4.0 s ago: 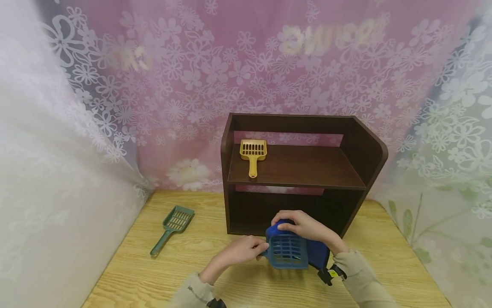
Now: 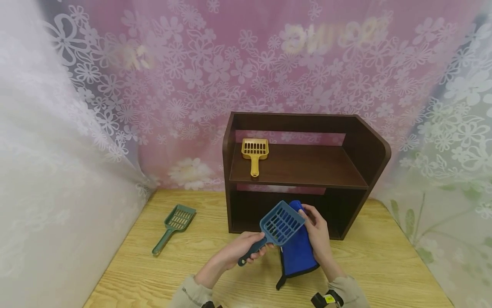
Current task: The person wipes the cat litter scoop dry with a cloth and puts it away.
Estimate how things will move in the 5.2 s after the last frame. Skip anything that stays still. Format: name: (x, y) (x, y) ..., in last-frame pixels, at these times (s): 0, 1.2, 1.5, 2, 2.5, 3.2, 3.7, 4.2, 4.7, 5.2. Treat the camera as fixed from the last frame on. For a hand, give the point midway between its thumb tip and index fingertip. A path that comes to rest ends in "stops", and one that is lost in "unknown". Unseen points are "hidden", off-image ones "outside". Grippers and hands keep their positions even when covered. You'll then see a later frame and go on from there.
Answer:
blue litter scoop: (278, 227) (295, 188) (289, 167) (285, 156) (289, 154) (292, 158) stops
blue cloth with black trim: (298, 245) (310, 253) (310, 254) (311, 256) (311, 257) (311, 259) (307, 259) (304, 257) stops
left hand: (274, 240) (285, 198) (285, 179) (293, 164) (297, 155) (295, 159) (281, 162) (236, 183) (190, 197) (165, 222)
right hand: (304, 208) (306, 222) (306, 223) (308, 225) (308, 226) (307, 228) (304, 228) (302, 227) stops

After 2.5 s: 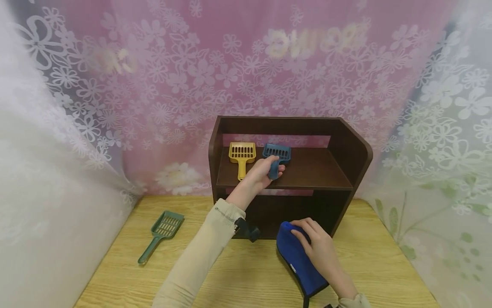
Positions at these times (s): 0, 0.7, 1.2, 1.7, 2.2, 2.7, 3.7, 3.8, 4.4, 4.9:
green litter scoop: (165, 229) (165, 229) (165, 229) (165, 229) (165, 229) (165, 229) (171, 230) (174, 229) (185, 232) (198, 240)
left hand: (284, 158) (281, 162) (267, 165) (223, 187) (177, 203) (152, 229) (175, 236) (177, 235) (186, 240) (198, 247)

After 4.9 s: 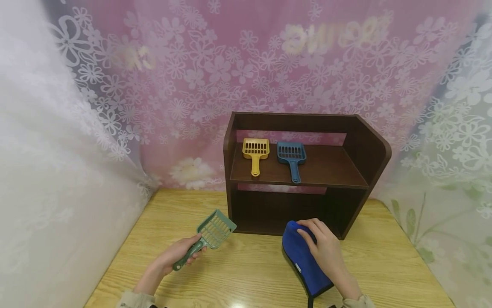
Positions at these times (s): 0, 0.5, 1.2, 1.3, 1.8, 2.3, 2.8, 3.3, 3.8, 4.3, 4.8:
green litter scoop: (212, 233) (232, 232) (261, 232) (265, 232) (266, 232) (267, 231) (275, 227) (271, 225) (268, 220) (268, 219) (271, 224)
blue cloth with black trim: (304, 258) (305, 255) (304, 234) (301, 233) (295, 212) (297, 211) (297, 207) (299, 207) (292, 210) (288, 211) (306, 243)
left hand: (211, 240) (230, 240) (258, 241) (261, 241) (271, 235) (274, 233) (275, 234) (276, 230) (272, 229) (269, 229) (268, 232)
right hand: (302, 227) (304, 224) (302, 204) (297, 205) (275, 220) (273, 223) (288, 211) (277, 216) (279, 227) (289, 222) (305, 211)

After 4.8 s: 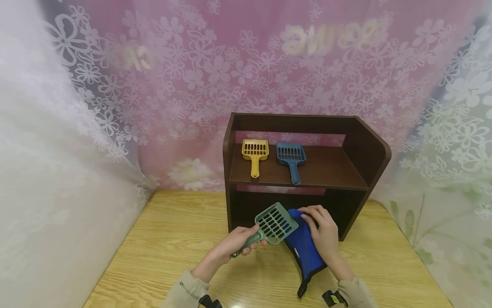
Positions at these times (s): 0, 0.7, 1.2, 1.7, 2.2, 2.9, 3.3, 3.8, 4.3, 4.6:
green litter scoop: (271, 226) (275, 218) (286, 227) (281, 224) (286, 226) (283, 235) (280, 237) (288, 248) (285, 245) (280, 237)
blue cloth with black trim: (305, 245) (295, 252) (295, 250) (294, 249) (298, 250) (313, 240) (313, 241) (314, 247) (314, 245) (313, 243)
left hand: (267, 234) (273, 228) (283, 235) (277, 232) (281, 236) (272, 242) (268, 244) (273, 249) (271, 246) (266, 241)
right hand: (305, 212) (310, 218) (309, 212) (307, 212) (312, 211) (303, 204) (298, 207) (281, 225) (285, 218) (295, 211)

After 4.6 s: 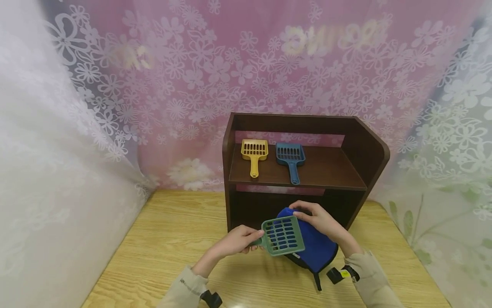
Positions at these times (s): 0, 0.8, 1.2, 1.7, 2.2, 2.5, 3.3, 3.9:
green litter scoop: (279, 237) (271, 216) (269, 212) (269, 209) (273, 214) (274, 216) (285, 230) (291, 226)
blue cloth with black trim: (312, 243) (293, 241) (282, 243) (272, 256) (282, 252) (285, 247) (292, 246) (305, 251)
left hand: (265, 241) (268, 227) (269, 225) (271, 222) (273, 228) (273, 230) (278, 242) (284, 236)
right hand: (294, 211) (305, 207) (297, 212) (290, 224) (298, 219) (303, 215) (304, 207) (314, 216)

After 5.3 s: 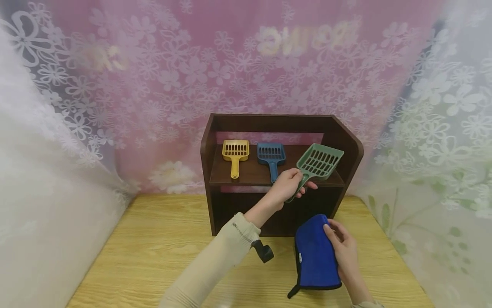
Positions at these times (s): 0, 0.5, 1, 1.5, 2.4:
green litter scoop: (316, 166) (306, 153) (308, 155) stops
left hand: (310, 178) (312, 162) (317, 162) (322, 163) unknown

